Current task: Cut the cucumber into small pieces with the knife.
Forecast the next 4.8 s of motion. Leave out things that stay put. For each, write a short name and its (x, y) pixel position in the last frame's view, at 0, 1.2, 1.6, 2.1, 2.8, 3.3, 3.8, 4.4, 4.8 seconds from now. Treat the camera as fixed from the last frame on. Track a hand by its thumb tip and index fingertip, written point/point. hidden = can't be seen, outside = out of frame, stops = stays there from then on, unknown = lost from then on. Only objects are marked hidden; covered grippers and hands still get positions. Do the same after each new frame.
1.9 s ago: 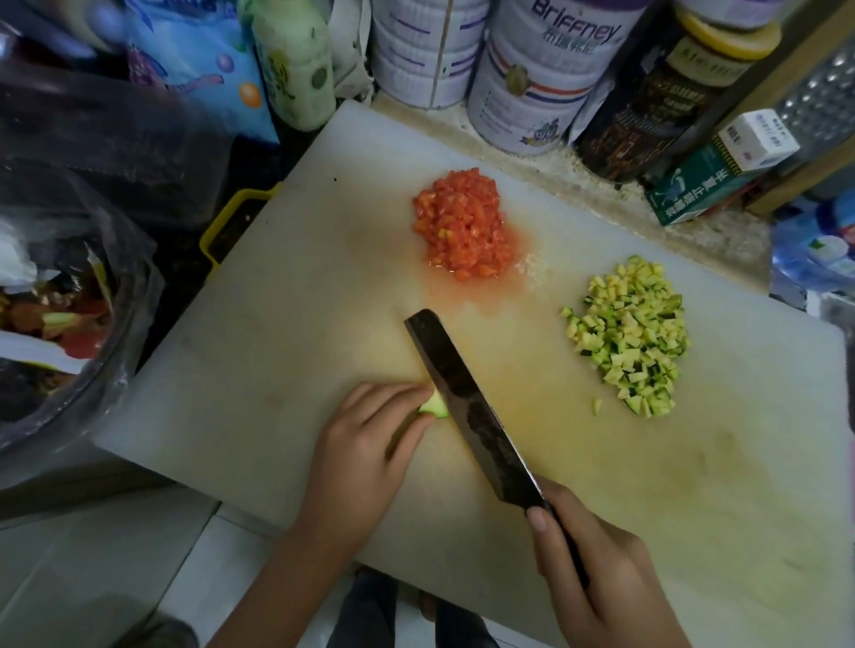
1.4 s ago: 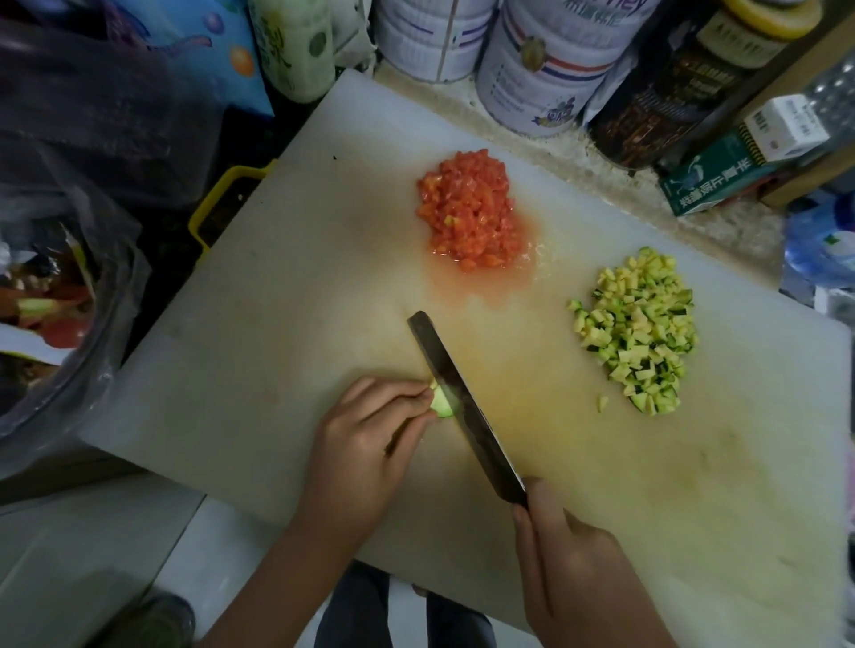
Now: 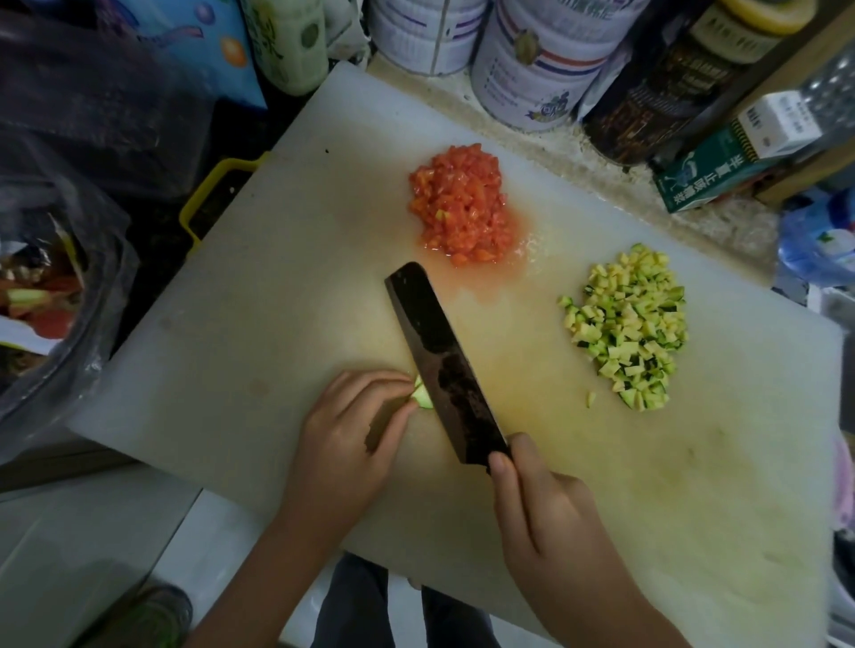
black-handled kitchen knife: (470, 412) (497, 433) (497, 449) (513, 470) (504, 466) (536, 478) (594, 470) (573, 470) (522, 433)
small bunch of cucumber pieces: (422, 393) (451, 378) (461, 386) (458, 387) (452, 386) (452, 374) (450, 383) (452, 396) (459, 395)
left hand: (405, 399)/(407, 388) (422, 385)/(425, 363) (458, 377)/(459, 380) (419, 383)/(438, 378) (466, 404)/(478, 391) (401, 317)/(418, 311) (441, 360)/(454, 361) (409, 430)/(440, 364) (453, 412)/(478, 362)
right hand: (485, 463)/(484, 478) (520, 487)/(519, 444) (526, 508)/(525, 458) (550, 543)/(544, 490) (543, 534)/(545, 485) (579, 562)/(567, 509) (623, 538)/(615, 510) (600, 536)/(580, 518) (535, 494)/(520, 499)

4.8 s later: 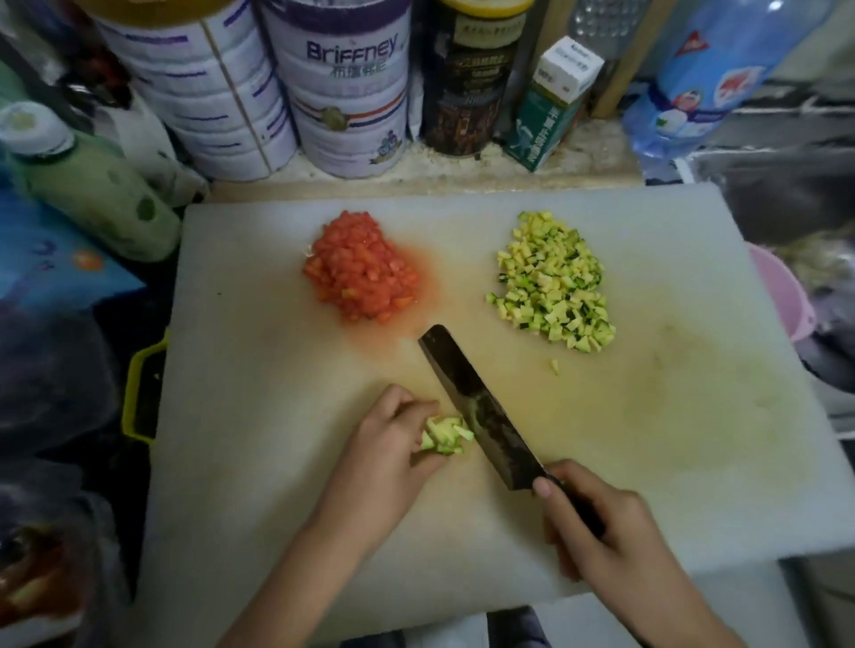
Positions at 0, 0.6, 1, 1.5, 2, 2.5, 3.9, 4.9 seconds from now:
black-handled kitchen knife: (508, 446) (515, 435) (500, 475) (488, 476) (502, 454) (479, 476) (482, 433) (469, 424)
left hand: (450, 449)/(447, 395) (454, 462)/(444, 401) (446, 447)/(444, 417) (447, 446)/(450, 417) (454, 453)/(449, 403) (434, 442)/(437, 426) (425, 427)/(436, 417) (435, 438)/(435, 438)
right hand: (541, 495)/(535, 502) (547, 472)/(529, 483) (510, 548)/(488, 526) (492, 534)/(477, 523) (508, 498)/(502, 520) (478, 515)/(479, 540) (487, 479)/(488, 506) (467, 448)/(473, 480)

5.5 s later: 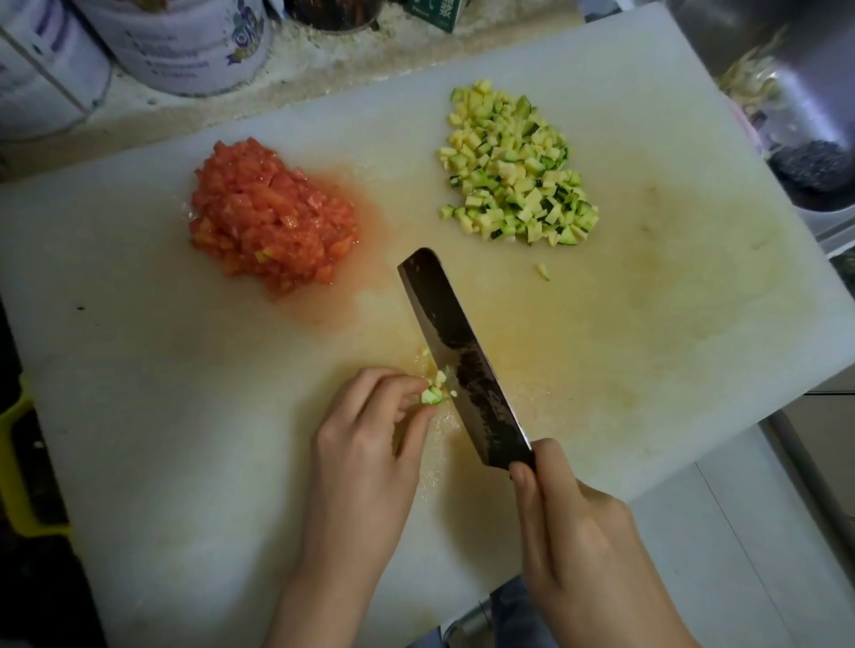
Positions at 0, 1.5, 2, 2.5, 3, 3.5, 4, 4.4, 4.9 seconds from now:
black-handled kitchen knife: (488, 412) (550, 281) (607, 156) (677, 77) (703, 59) (660, 132) (710, 187) (695, 310) (557, 388)
small bunch of cucumber pieces: (436, 389) hidden (553, 192) hidden hidden hidden hidden hidden hidden
pile of diced cucumber: (514, 168) (514, 168) (514, 168) (527, 183) (515, 187) (511, 159) (514, 150) (513, 177) (513, 177)
left hand: (432, 407)/(426, 391) (376, 390)/(358, 365) (453, 287)/(451, 259) (536, 170)/(509, 141) (521, 200)/(517, 163) (629, 148)/(590, 160) (628, 174)/(594, 197) (502, 299)/(453, 268) (458, 509)/(422, 453)
right hand: (505, 461)/(513, 482) (584, 299)/(604, 315) (632, 180)/(639, 190) (696, 92)/(724, 124) (716, 81)/(729, 116) (690, 160)/(669, 132) (750, 213)/(717, 185) (755, 342)/(683, 307) (607, 392)/(565, 370)

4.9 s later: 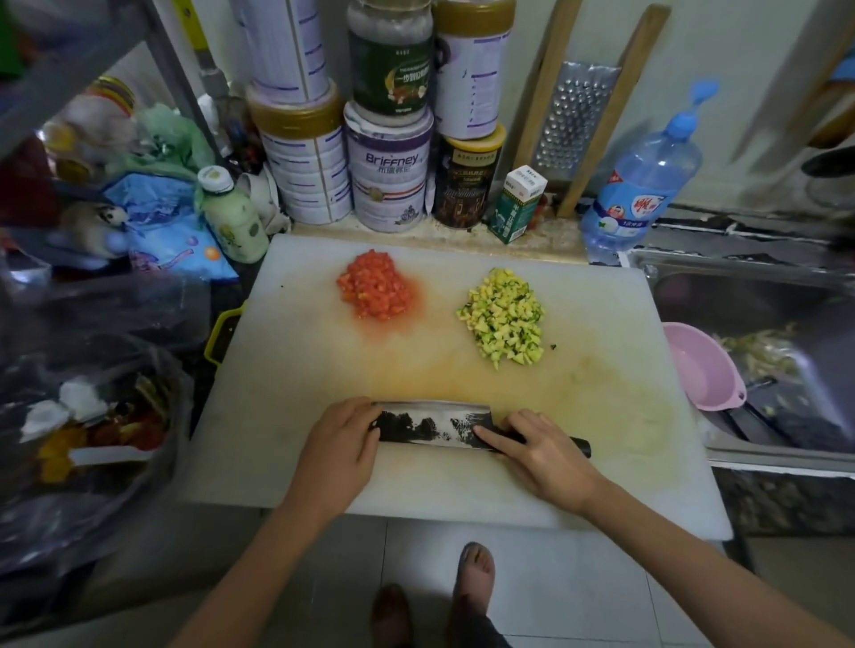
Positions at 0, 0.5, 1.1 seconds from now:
black-handled kitchen knife: (468, 428) (485, 433) (485, 433)
left hand: (376, 429)/(378, 417) (430, 393)/(423, 404) (496, 360)/(471, 313)
right hand: (502, 455)/(478, 421) (561, 353)/(564, 343) (549, 296)/(542, 284)

